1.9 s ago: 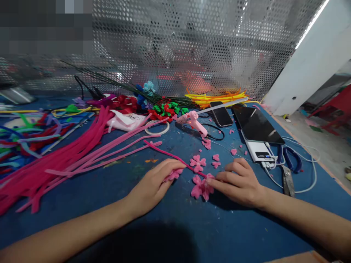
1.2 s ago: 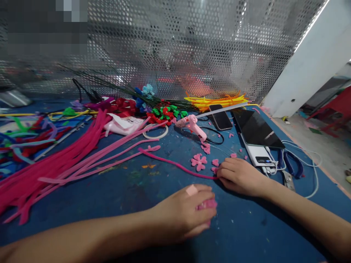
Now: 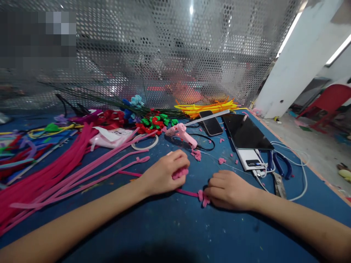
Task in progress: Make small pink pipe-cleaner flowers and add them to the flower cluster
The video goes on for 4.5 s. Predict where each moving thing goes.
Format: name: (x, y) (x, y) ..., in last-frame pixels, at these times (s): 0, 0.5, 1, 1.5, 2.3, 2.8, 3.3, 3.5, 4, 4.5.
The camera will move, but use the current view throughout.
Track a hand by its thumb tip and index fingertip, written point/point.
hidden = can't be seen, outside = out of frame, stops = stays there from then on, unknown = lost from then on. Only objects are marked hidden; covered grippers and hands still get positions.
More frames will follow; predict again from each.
magenta pipe cleaner: (180, 191) (155, 229) (142, 242) (170, 220) (149, 201) (147, 201) (150, 199) stops
bunch of pink pipe-cleaner flowers: (180, 173) (187, 172) (216, 174) (219, 118) (203, 130) stops
pink pipe-cleaner flower: hidden hidden hidden (211, 171) (205, 151) hidden hidden hidden hidden hidden
pink heart-shaped petal: (205, 200) (202, 205) (200, 210) (198, 215) stops
pink heart-shaped petal: (196, 155) (196, 155) (196, 155) (196, 155) (196, 155) (196, 155) (194, 169) stops
left hand: (183, 172)/(187, 172) (191, 180)/(195, 179) (217, 193)/(226, 166) (181, 222)/(177, 214) (171, 196)/(176, 197) (170, 196)/(176, 197) (171, 197)/(176, 197) (171, 197)/(176, 197) (171, 197)/(177, 198) (174, 191)/(178, 192)
right hand: (208, 198)/(206, 195) (208, 200)/(208, 194) (212, 176)/(207, 161) (215, 118)/(215, 111) (205, 153)/(201, 146) (199, 154)/(200, 154) (196, 164)/(188, 157) (198, 159)/(194, 158) (197, 165)/(188, 163) (209, 154)/(202, 152)

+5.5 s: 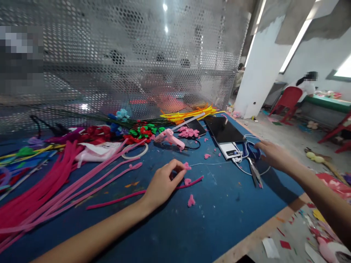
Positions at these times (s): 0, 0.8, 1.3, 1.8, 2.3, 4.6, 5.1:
blue-handled scissors: (252, 162) (256, 165) (270, 159) (249, 147) (233, 148) (231, 171) (231, 171)
white charging cable: (258, 164) (258, 164) (258, 164) (273, 179) (247, 176) (260, 160) (261, 159)
left hand: (186, 170)/(185, 172) (190, 180)/(190, 180) (190, 180)/(190, 179) (186, 171)/(185, 171) (186, 171)/(184, 172) unknown
right hand: (261, 154)/(253, 149) (260, 155)/(253, 157) (280, 146)/(277, 147) (252, 155)/(249, 142) (229, 158)/(236, 142) (223, 155)/(222, 159) (219, 139)/(217, 140)

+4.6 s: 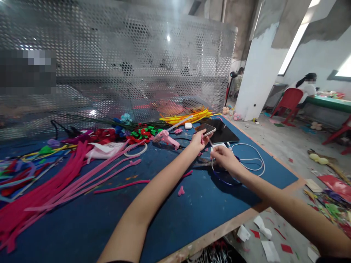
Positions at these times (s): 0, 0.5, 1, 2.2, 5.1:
black smartphone: hidden hidden (206, 125) (214, 121) (201, 132)
white charging cable: (247, 157) (249, 156) (250, 157) (252, 162) (251, 158)
right hand: (211, 152)/(210, 155) (210, 139)/(209, 139) (210, 138)/(209, 138) (230, 134)/(230, 132) (211, 145)/(211, 139)

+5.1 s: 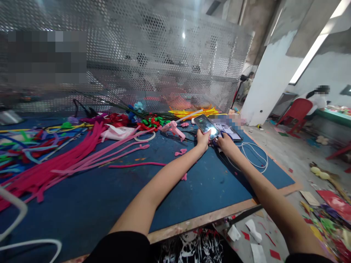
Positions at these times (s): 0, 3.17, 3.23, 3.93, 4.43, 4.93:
blue-handled scissors: hidden hidden hidden hidden (241, 137) (217, 173)
right hand: (214, 141)/(215, 136) (213, 135)/(213, 136) (213, 135)/(214, 135) (210, 141)/(210, 142) (258, 128)/(256, 127) (229, 169)/(226, 161)

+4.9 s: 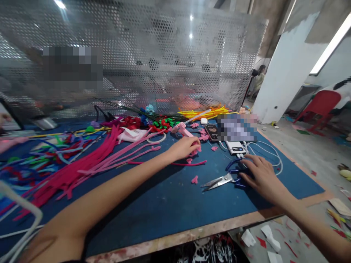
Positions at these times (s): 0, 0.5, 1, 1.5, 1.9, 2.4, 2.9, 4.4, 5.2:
pink pipe-cleaner flower: hidden (172, 155) (167, 146) (152, 136) (191, 148) (184, 149) (182, 153) hidden hidden
blue-handled scissors: (229, 178) (223, 162) (217, 155) (217, 153) (223, 149) (222, 169) (223, 165) stops
black smartphone: (213, 132) (213, 132) (213, 132) (213, 132) (213, 132) (213, 132) (211, 130) (230, 133) (224, 128)
left hand: (201, 147)/(199, 145) (174, 155)/(175, 151) (168, 145)/(166, 143) (152, 135)/(152, 133) (197, 145)/(197, 143) (183, 143)/(185, 143) (184, 147)/(186, 150) (243, 157)/(237, 152) (230, 141)/(229, 145)
right hand: (242, 173)/(239, 164) (227, 169)/(228, 166) (210, 158)/(213, 153) (209, 154)/(211, 152) (219, 150)/(215, 148) (230, 175)/(225, 166) (207, 138)/(208, 135) unknown

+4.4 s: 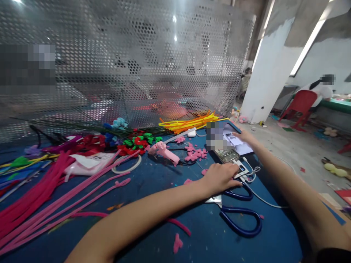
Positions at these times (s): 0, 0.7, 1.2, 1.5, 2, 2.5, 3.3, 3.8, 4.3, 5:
bunch of pink pipe-cleaner flowers: (195, 153) (195, 153) (195, 153) (194, 154) (192, 152) (167, 191) (166, 189) (168, 185) (166, 190) (158, 181)
pink pipe-cleaner flower: hidden hidden (194, 187) (158, 184) (161, 185) (157, 192) hidden hidden hidden hidden
black smartphone: (224, 151) (217, 143) (210, 148) stops
left hand: (244, 184)/(235, 175) (225, 159)/(224, 163) (206, 174)/(196, 184) (166, 171)/(163, 180) (160, 173)/(169, 174) (163, 182)/(167, 176) (161, 192)/(167, 177) (157, 179)/(165, 173) (162, 186)/(165, 177) (152, 181)/(153, 176)

